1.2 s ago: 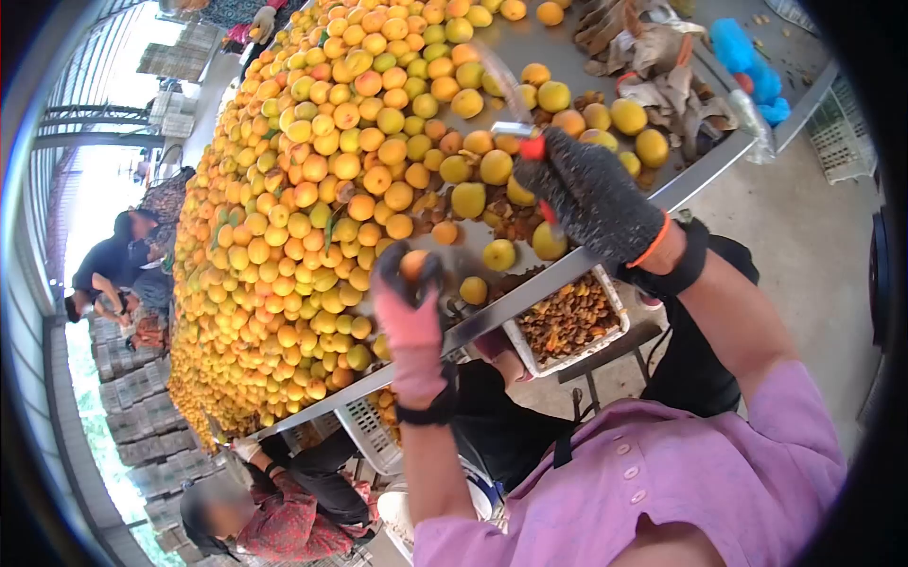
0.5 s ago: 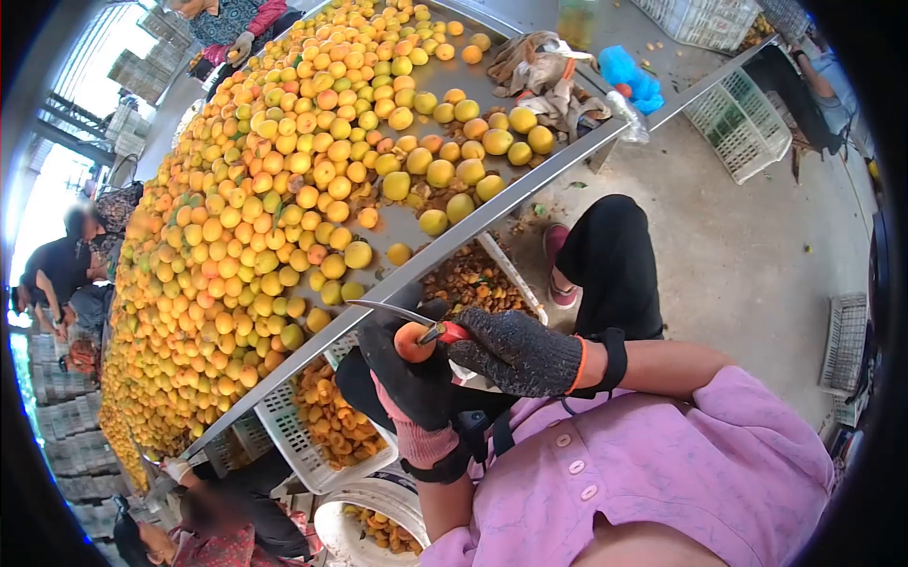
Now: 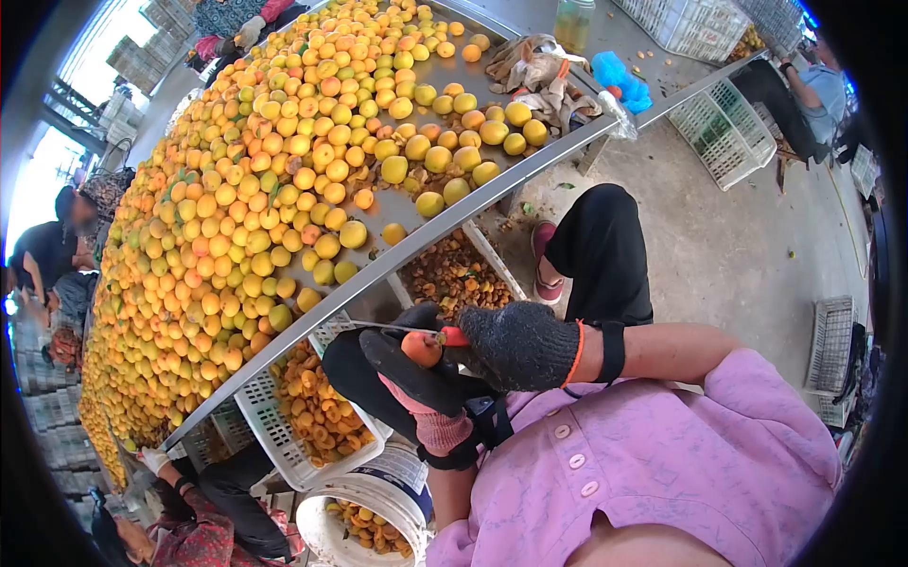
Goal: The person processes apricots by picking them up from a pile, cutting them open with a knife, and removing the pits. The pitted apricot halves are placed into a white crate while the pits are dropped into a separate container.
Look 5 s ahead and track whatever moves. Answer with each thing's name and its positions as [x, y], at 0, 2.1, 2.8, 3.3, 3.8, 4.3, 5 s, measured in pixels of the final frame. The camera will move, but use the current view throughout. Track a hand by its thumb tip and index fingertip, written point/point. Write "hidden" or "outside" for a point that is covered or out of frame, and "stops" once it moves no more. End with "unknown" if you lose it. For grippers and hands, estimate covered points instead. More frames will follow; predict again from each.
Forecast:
curved knife with red handle: [440, 336] hidden [445, 267] [382, 160] [391, 120] [434, 90] [457, 133]
small reddish-orange apricot: [421, 347] hidden [425, 255] [387, 202] [380, 183] [351, 190] [390, 186]

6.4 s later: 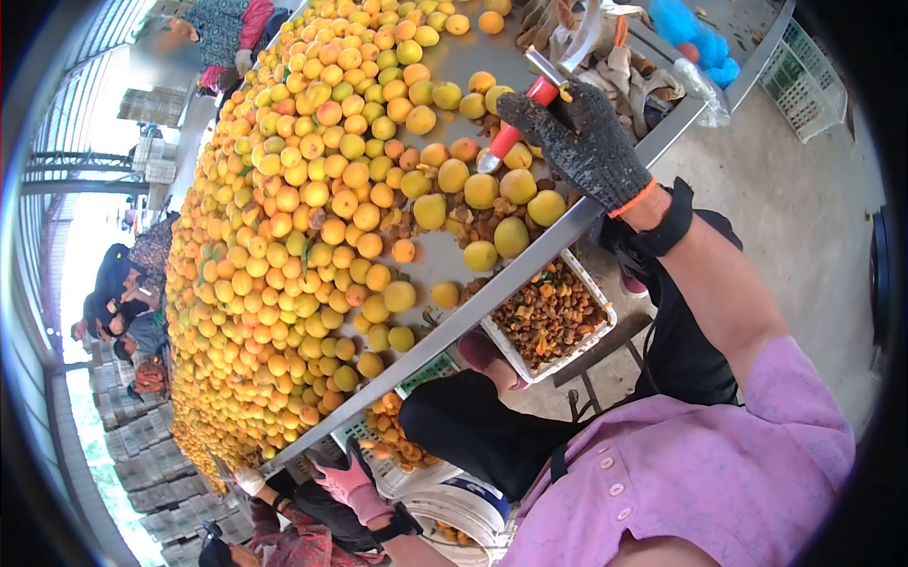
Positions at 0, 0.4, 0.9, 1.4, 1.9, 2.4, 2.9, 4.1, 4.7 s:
curved knife with red handle: [549, 81] [520, 82] [509, 97] [501, 111] [485, 156] [455, 142] [468, 147] [515, 463] [530, 487]
blemished orange apricot: hidden [314, 216] [302, 212] [313, 438] hidden hidden hidden hidden hidden
yellow-orange apricot: hidden hidden hidden hidden hidden hidden [379, 235] [493, 477] [503, 496]
left hand: [327, 432]/[312, 428] [326, 221]/[294, 222] [317, 207]/[308, 217] [296, 448]/[307, 431] [371, 527]/[359, 531] [344, 245]/[316, 237] [383, 248]/[363, 227] [488, 491]/[472, 434] [439, 516]/[496, 452]
right hand: [504, 117]/[514, 109] [486, 116]/[497, 121] [488, 124]/[501, 112] [491, 154]/[483, 138] [474, 194]/[472, 172] [464, 161]/[476, 150] [479, 166]/[496, 146] [533, 492]/[544, 460] [542, 511]/[560, 484]

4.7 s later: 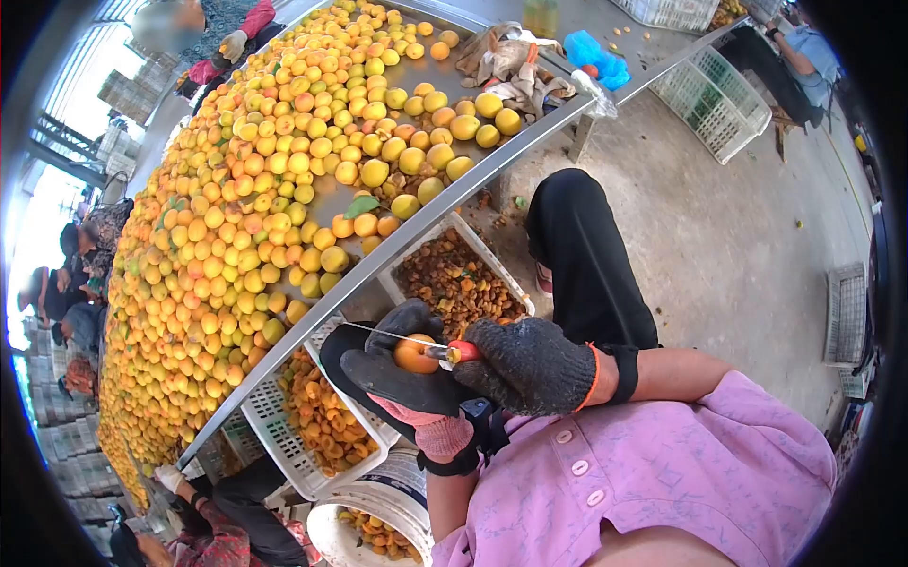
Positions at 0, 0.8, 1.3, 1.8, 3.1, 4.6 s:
curved knife with red handle: [444, 352] [392, 324] [450, 315] [474, 274] [419, 265] [343, 143]
yellow-orange apricot: [417, 354] [376, 338] [417, 289] [452, 243] [387, 253] [346, 175]
left hand: [349, 358]/[410, 315] [295, 353]/[378, 306] [309, 288]/[416, 253] [394, 248]/[430, 214] [400, 233]/[392, 228] [348, 183]/[344, 157]
right hand: [460, 379]/[476, 355] [415, 353]/[417, 335] [470, 342]/[477, 317] [484, 304]/[488, 285] [461, 301]/[446, 285] [348, 162]/[360, 162]

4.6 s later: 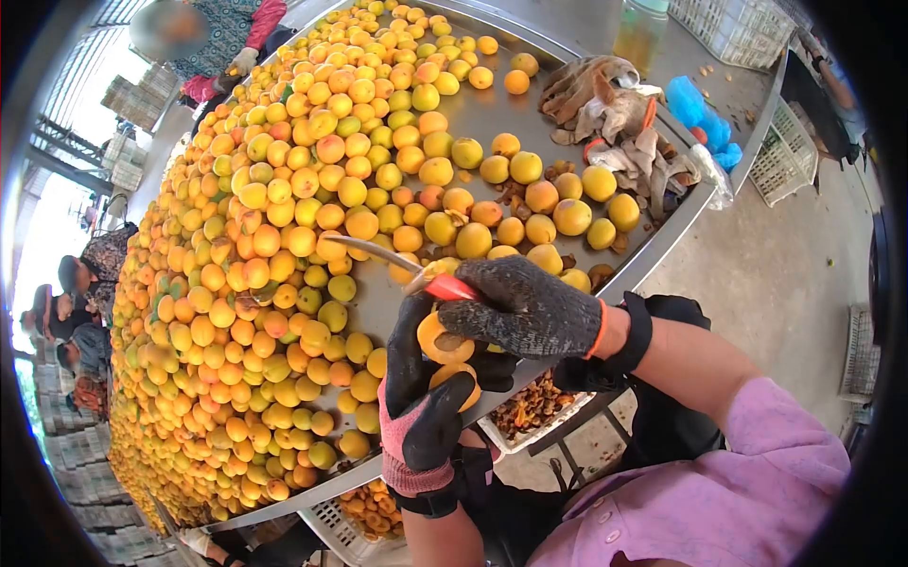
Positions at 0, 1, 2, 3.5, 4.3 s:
curved knife with red handle: [427, 279] [664, 286] [556, 324] [575, 184] [528, 235]
yellow-orange apricot: [448, 357] [492, 334] [460, 318] hidden hidden
left hand: [454, 375]/[438, 319] [513, 355]/[485, 274] [489, 321]/[453, 285] [342, 516]/[295, 517] [325, 410]/[351, 360]
right hand: [446, 330]/[455, 310] [599, 316]/[581, 282] [503, 340]/[510, 324] [554, 226]/[566, 221] [541, 267]/[542, 256]

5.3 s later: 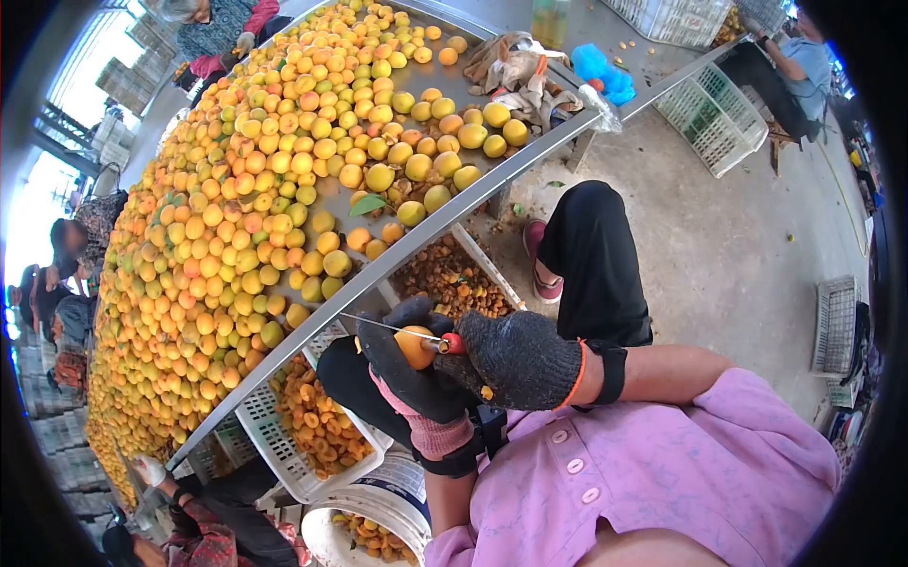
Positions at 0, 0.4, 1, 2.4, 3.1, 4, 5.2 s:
curved knife with red handle: [438, 342] [408, 331] [440, 329] [476, 281] [372, 154] [401, 138] [407, 127]
orange apricot: [414, 347] [386, 352] [408, 309] [446, 270] [371, 193] [322, 200] [335, 202]
left hand: [417, 330]/[387, 309] [392, 334]/[358, 312] [318, 309]/[404, 265] [460, 260]/[438, 245] [360, 192]/[364, 179] [309, 186]/[321, 182] [324, 187]/[326, 181]
right hand: [452, 365]/[466, 343] [417, 378]/[408, 357] [454, 358]/[465, 329] [499, 318]/[498, 288] [404, 204]/[374, 144] [357, 165]/[353, 152] [366, 158]/[368, 161]

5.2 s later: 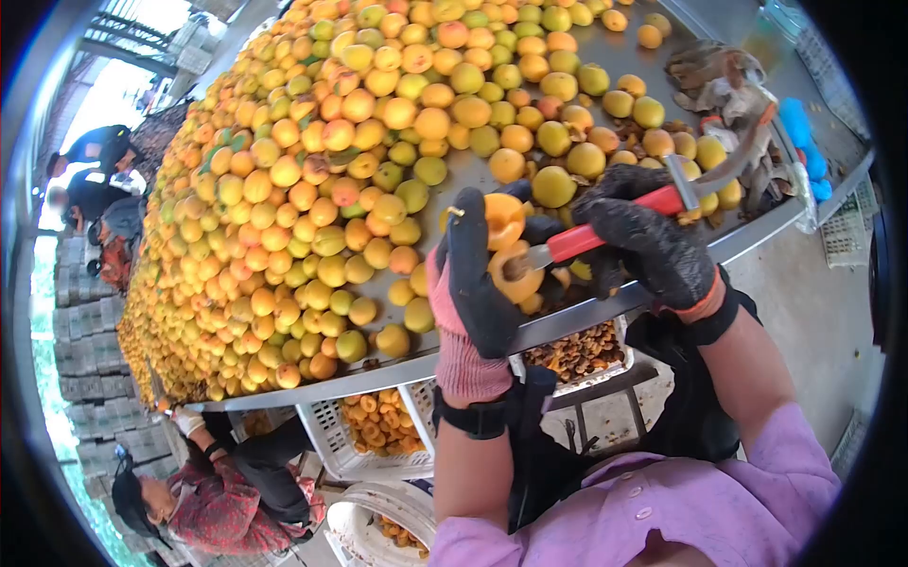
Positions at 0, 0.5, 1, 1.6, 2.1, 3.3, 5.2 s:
curved knife with red handle: [681, 191] [625, 259] [581, 271] [685, 226] [627, 220] [641, 460] [623, 510]
orange apricot: [509, 252] [489, 231] [492, 224] [329, 440] hidden hidden hidden
orange apricot with red blush: hidden hidden hidden hidden hidden [627, 482] [581, 508]
left hand: [499, 226]/[495, 200] [445, 200]/[488, 188] [455, 190]/[483, 191] [315, 428]/[294, 423] [334, 368]/[309, 366] [628, 477]/[621, 462] [585, 510]/[573, 451]
right hand: [597, 211]/[587, 204] [561, 259]/[564, 246] [571, 277]/[574, 242] [629, 238]/[637, 211] [578, 228]/[597, 200] [628, 512]/[640, 470] [623, 549]/[614, 535]

